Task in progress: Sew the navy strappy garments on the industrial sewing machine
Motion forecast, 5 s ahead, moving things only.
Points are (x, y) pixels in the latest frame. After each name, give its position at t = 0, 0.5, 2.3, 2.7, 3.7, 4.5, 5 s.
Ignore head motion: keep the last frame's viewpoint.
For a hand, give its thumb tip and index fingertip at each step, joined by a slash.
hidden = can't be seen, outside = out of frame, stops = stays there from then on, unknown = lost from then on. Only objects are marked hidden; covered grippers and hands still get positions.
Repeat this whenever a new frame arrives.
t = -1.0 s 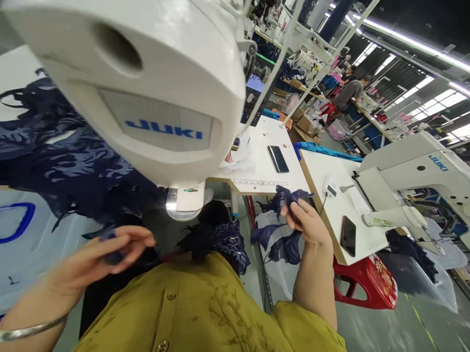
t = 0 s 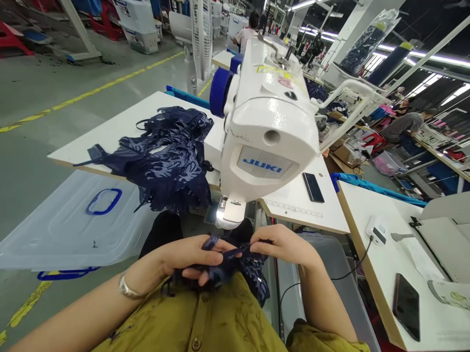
navy patterned strappy garment: (229, 262) (205, 265) (232, 221) (238, 225) (234, 226) stops
left hand: (226, 258)/(237, 258) (194, 225)/(208, 222) (229, 202)/(228, 202) (229, 201)/(227, 205) (231, 202)/(230, 202) (232, 201)/(233, 197) (233, 201)/(234, 195)
right hand: (251, 251)/(248, 252) (235, 284)/(226, 284) (262, 172)/(262, 170) (265, 180)/(264, 179) (253, 206)/(248, 203) (241, 210)/(233, 204) (241, 205)/(237, 204)

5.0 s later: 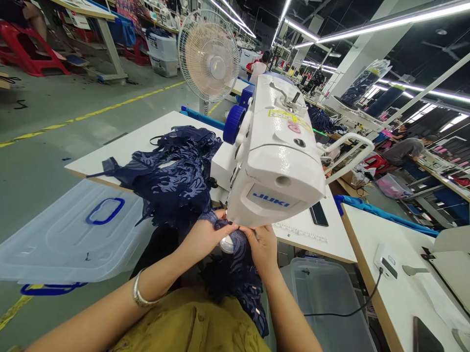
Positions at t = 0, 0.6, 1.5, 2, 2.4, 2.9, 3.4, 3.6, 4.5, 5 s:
navy patterned strappy garment: (235, 254) (237, 252) (241, 252) (241, 251) (243, 252) (239, 251) (234, 253) (234, 252) (242, 278) (237, 283)
left hand: (237, 224)/(238, 217) (234, 220)/(233, 220) (229, 219)/(227, 216) (229, 220)/(228, 217) (228, 221)/(228, 218) (230, 220)/(225, 219) (202, 214)/(208, 220) (191, 212)/(201, 221) (206, 248)/(205, 254) (231, 291)/(230, 304)
right hand: (244, 227)/(240, 227) (248, 226)/(246, 219) (254, 226)/(253, 223) (253, 228)/(254, 224) (254, 228)/(253, 223) (253, 228)/(252, 217) (248, 228)/(252, 212) (248, 228)/(250, 213) (280, 269)/(277, 265) (241, 276)/(228, 272)

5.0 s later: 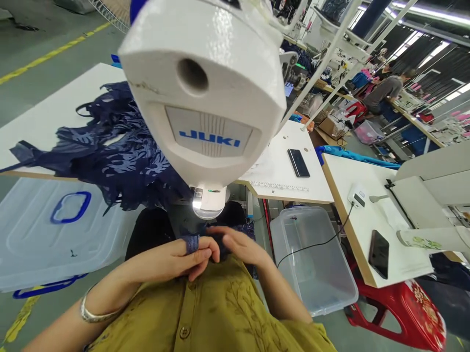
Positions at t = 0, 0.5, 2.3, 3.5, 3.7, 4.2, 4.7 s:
navy patterned strappy garment: (220, 244) (207, 232) (215, 211) (213, 215) (213, 216) (212, 218) (210, 222)
left hand: (211, 253)/(215, 263) (190, 213)/(184, 220) (200, 189)/(204, 189) (204, 192)/(207, 192) (205, 192)/(206, 191) (206, 191)/(207, 191) (206, 191)/(203, 196)
right hand: (225, 237)/(212, 237) (220, 212)/(223, 216) (246, 149)/(244, 154) (224, 192)/(221, 192) (230, 193)/(229, 194) (225, 199)/(214, 189) (219, 196)/(213, 193)

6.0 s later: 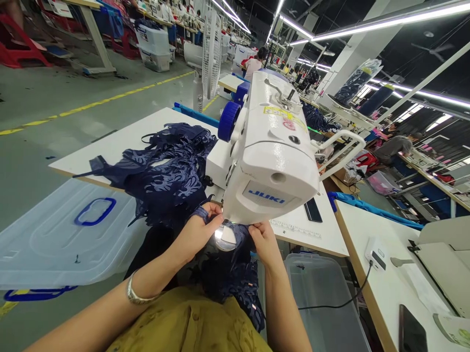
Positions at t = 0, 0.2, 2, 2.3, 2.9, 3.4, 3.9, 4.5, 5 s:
navy patterned strappy garment: (236, 250) (237, 249) (237, 234) (232, 232) (237, 258) (222, 271) (211, 283) (229, 250) (233, 239)
right hand: (249, 227)/(247, 220) (248, 228)/(248, 223) (235, 224)/(244, 217) (232, 232)/(242, 216) (258, 256)/(260, 250) (239, 265)/(234, 260) (211, 267)/(196, 268) (246, 224)/(243, 218) unknown

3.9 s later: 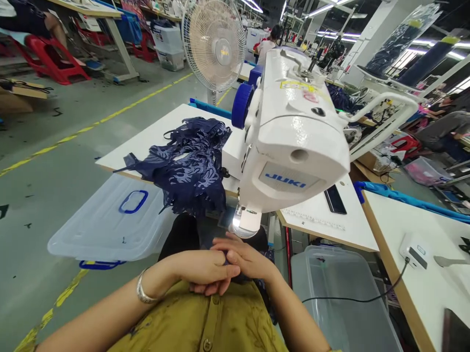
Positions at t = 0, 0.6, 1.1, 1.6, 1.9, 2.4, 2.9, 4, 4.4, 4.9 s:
navy patterned strappy garment: (231, 266) (247, 237) (251, 227) (251, 229) (251, 229) (251, 233) (249, 238) (249, 240) (250, 238) (252, 235)
left hand: (242, 271)/(217, 298) (239, 209)/(236, 210) (246, 209)/(248, 205) (246, 208)/(247, 206) (247, 212)/(248, 210) (248, 210)/(249, 208) (249, 209)/(248, 208) (248, 210)/(247, 209) (250, 211)/(249, 208) (247, 207)/(245, 208)
right hand: (230, 252)/(217, 252) (263, 213)/(259, 207) unknown

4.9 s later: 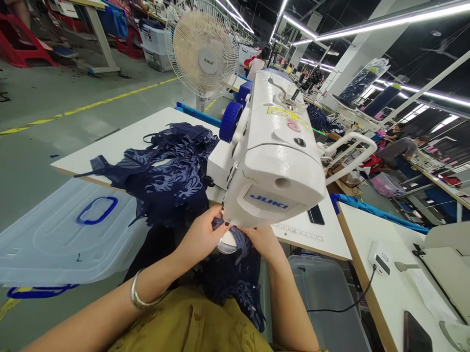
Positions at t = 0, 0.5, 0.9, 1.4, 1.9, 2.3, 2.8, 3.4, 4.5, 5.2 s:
navy patterned strappy garment: (235, 252) (236, 250) (236, 249) (237, 250) (239, 250) (238, 252) (234, 250) (232, 246) (207, 268) (215, 279)
left hand: (231, 221)/(229, 222) (225, 220)/(225, 214) (225, 219)/(224, 215) (224, 218)/(222, 215) (226, 219)/(225, 215) (226, 220)/(224, 214) (215, 219)/(213, 223) (190, 217)/(192, 222) (201, 236)/(202, 241) (202, 236)/(204, 236)
right hand: (237, 222)/(236, 203) (251, 232)/(247, 225) (249, 231)/(247, 227) (249, 231)/(245, 217) (249, 232)/(245, 221) (249, 233)/(246, 222) (248, 233)/(247, 229) (245, 232)/(247, 228) (201, 287)/(209, 271) (244, 261)/(238, 276)

